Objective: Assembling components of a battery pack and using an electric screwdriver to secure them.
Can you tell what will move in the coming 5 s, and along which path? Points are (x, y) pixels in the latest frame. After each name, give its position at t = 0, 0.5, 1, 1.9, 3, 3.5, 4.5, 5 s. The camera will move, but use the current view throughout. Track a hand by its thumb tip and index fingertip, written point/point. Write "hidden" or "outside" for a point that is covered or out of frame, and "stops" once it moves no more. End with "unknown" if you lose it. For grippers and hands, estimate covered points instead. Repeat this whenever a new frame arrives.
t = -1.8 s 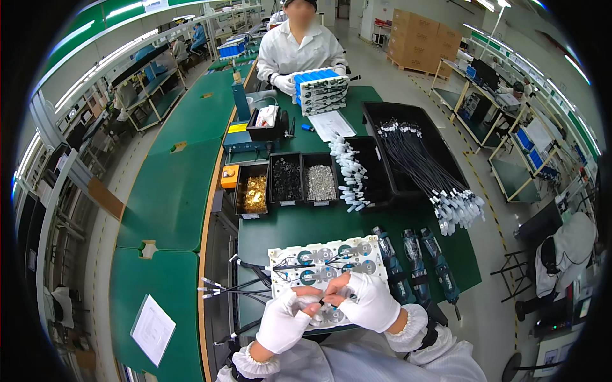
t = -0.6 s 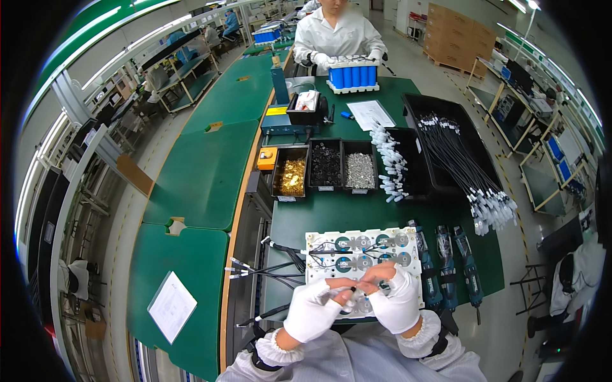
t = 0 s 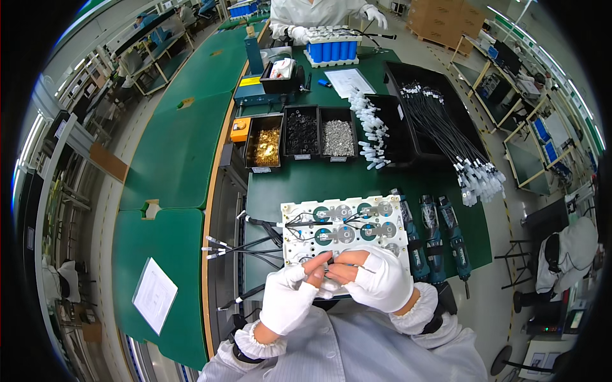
teal and black electric screwdriver: (432, 239) (432, 239) (432, 239) hidden (541, 240) (360, 152) (328, 154) (315, 150)
small black cable clamp: (327, 266) (276, 228) (287, 221) (286, 224) (294, 228) hidden hidden hidden
black wire harness with white connector: (273, 224) (266, 230) (272, 225) (282, 224) (289, 229) (229, 226) (231, 222) (228, 221)
left hand: (323, 271)/(327, 254) (273, 228)/(273, 221) (284, 228)/(280, 218) (278, 228)/(275, 223) (281, 233)/(283, 227) (280, 232)/(286, 228) stops
right hand: (340, 276)/(334, 270) (296, 231)/(301, 223) (294, 229)/(299, 217) (407, 218)/(409, 210) (513, 283)/(504, 257) (322, 203)/(291, 196) (284, 221)/(270, 204) (250, 224)/(270, 221)

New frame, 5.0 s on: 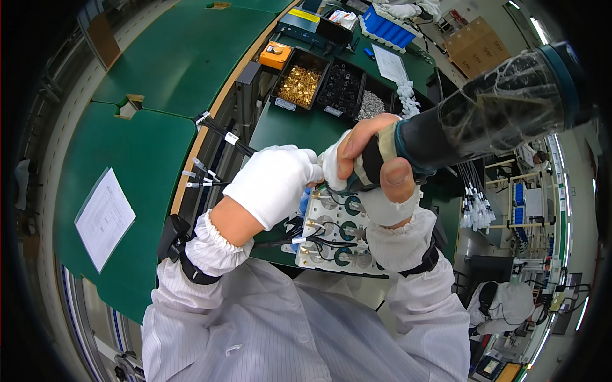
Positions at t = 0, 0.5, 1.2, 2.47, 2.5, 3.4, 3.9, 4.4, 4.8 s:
teal and black electric screwdriver: (454, 129) (471, 159) (472, 157) (440, 243) (435, 243) hidden hidden hidden hidden
small black cable clamp: hidden hidden hidden hidden hidden (328, 56) (307, 150) (293, 188) (308, 184)
black wire harness with white connector: (244, 147) (301, 178) stops
left hand: (303, 182)/(318, 177) (311, 215)/(316, 188) (336, 211)/(322, 181) (332, 101)/(329, 95) (330, 99)/(326, 94) (339, 68)/(332, 66) (305, 156)/(294, 146) (291, 187)/(288, 180) (306, 185)/(304, 177)
right hand: (364, 171)/(349, 172) (478, 207)/(387, 146) (402, 205)/(356, 148) (435, 266)/(451, 257) (427, 267)/(442, 260) (364, 117)/(360, 114) (363, 107)/(361, 103) (362, 99)/(364, 99) (368, 94)/(371, 93)

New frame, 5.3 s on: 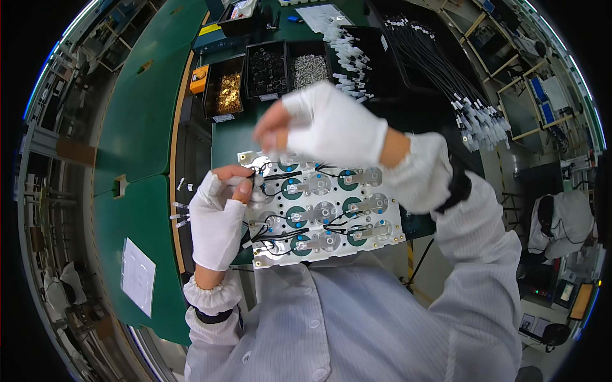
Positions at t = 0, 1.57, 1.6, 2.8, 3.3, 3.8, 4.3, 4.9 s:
teal and black electric screwdriver: hidden (402, 176) (402, 176) (402, 176) (402, 176) (402, 176) (402, 176) (444, 219)
small black cable clamp: (251, 178) (270, 201) (270, 202) (243, 236) (263, 236) (258, 238) (254, 238) (263, 239)
black wire harness with white connector: (245, 245) (245, 245) (245, 245) hidden (202, 258) (241, 247) (234, 246) (248, 243)
left hand: (250, 183)/(249, 172) (266, 207)/(265, 195) (267, 207)/(266, 195) (245, 244)/(239, 230) (256, 244)/(255, 233) (255, 243)/(250, 236) (253, 244)/(248, 239) (258, 248)/(251, 235)
right hand: (269, 141)/(259, 139) (333, 192)/(337, 187) (333, 191)/(338, 187) (268, 248)/(271, 236) (274, 239)/(278, 221) (272, 246)/(277, 236) (394, 192)/(394, 185) (440, 229)/(442, 213)

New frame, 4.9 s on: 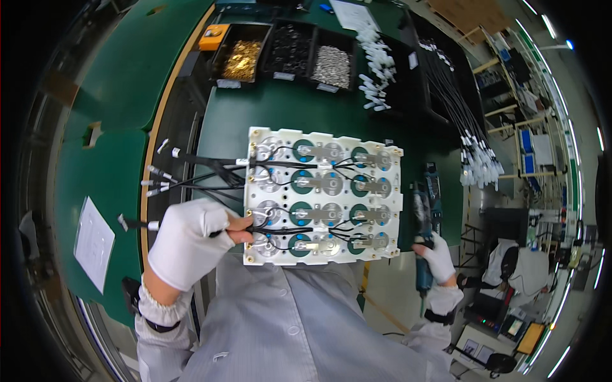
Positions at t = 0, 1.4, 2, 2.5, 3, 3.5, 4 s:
teal and black electric screwdriver: (423, 239) (207, 277) (176, 313) (235, 312) (248, 302) (235, 284) (166, 270)
small black cable clamp: (251, 229) (266, 228) hidden hidden hidden hidden hidden
black wire harness with white connector: (229, 230) (177, 209) (189, 209) (196, 227) (208, 229) stops
left hand: (243, 238)/(238, 222) (234, 228)/(250, 219) (238, 234)/(259, 222) (256, 261)/(253, 237) (271, 249)/(267, 219) stops
right hand: (416, 247)/(419, 233) (284, 350)/(220, 132) outside/(221, 283) outside/(220, 241) outside/(275, 281) outside/(268, 269) (209, 356)/(194, 53)

